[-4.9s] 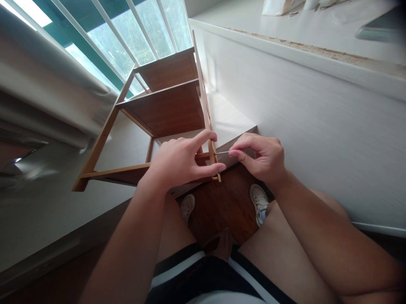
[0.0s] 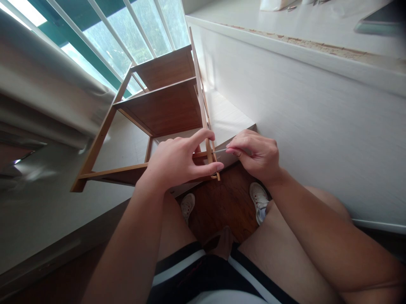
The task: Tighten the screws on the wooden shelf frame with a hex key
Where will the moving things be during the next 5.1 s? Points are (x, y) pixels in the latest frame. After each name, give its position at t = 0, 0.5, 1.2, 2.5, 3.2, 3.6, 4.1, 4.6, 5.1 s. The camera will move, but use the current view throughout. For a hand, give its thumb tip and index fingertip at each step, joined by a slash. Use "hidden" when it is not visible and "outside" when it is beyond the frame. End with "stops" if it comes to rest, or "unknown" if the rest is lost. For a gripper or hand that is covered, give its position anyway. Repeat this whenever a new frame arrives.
left hand: (224, 168)/(211, 144) (224, 167)/(212, 145) (224, 167)/(212, 144) (213, 156)/(215, 163) (209, 156)/(214, 156) (208, 157)/(215, 155) (212, 155)/(218, 154) (216, 158)/(212, 154) (213, 159)/(213, 155)
right hand: (228, 152)/(229, 153) (229, 153)/(228, 153) (228, 154)/(227, 155) (232, 160)/(234, 158) (227, 158)/(228, 157) (227, 159)/(226, 156) (230, 155)/(227, 153) (225, 159)/(224, 156) (224, 157)/(225, 157)

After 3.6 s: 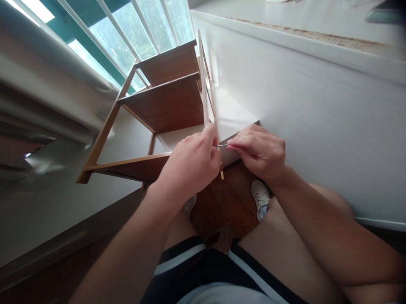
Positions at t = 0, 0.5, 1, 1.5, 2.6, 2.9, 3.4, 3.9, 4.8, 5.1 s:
left hand: (209, 150)/(216, 149) (213, 148)/(219, 147) (218, 151)/(213, 148) (214, 152)/(214, 149) (213, 151)/(212, 150) (213, 150)/(213, 149) (213, 151)/(213, 150) (214, 151)/(213, 150) (214, 152)/(215, 157) (214, 151)/(214, 158)

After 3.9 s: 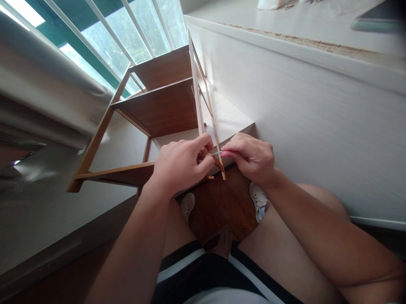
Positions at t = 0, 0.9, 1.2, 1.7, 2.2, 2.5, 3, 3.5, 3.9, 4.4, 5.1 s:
left hand: (210, 156)/(209, 154) (210, 157)/(211, 162) (210, 156)/(211, 162) (210, 157)/(210, 162) (211, 157)/(209, 163) (210, 157)/(210, 163) (208, 157)/(205, 165) (208, 156)/(206, 163) (209, 157)/(208, 162) (209, 157)/(210, 161) (208, 157)/(206, 164)
right hand: (223, 157)/(222, 155) (222, 155)/(221, 153) (223, 154)/(222, 153) (222, 156)/(221, 153) (221, 157)/(222, 153) (222, 153)/(222, 152) (221, 149)/(221, 152) (219, 152)/(222, 154) (221, 156)/(222, 153) (224, 152)/(219, 149) (224, 148)/(221, 145)

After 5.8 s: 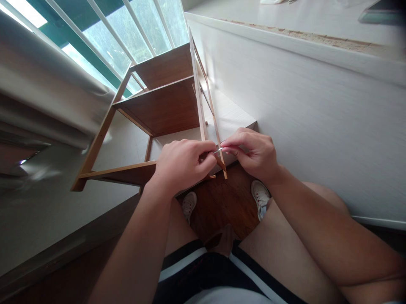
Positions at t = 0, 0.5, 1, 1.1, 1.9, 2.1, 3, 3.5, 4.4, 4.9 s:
right hand: (224, 151)/(222, 150) (225, 148)/(224, 148) (225, 147)/(223, 149) (224, 148)/(224, 150) (236, 149)/(223, 148) (236, 151)/(223, 151) (232, 153)/(226, 150) (228, 153)/(223, 150) stops

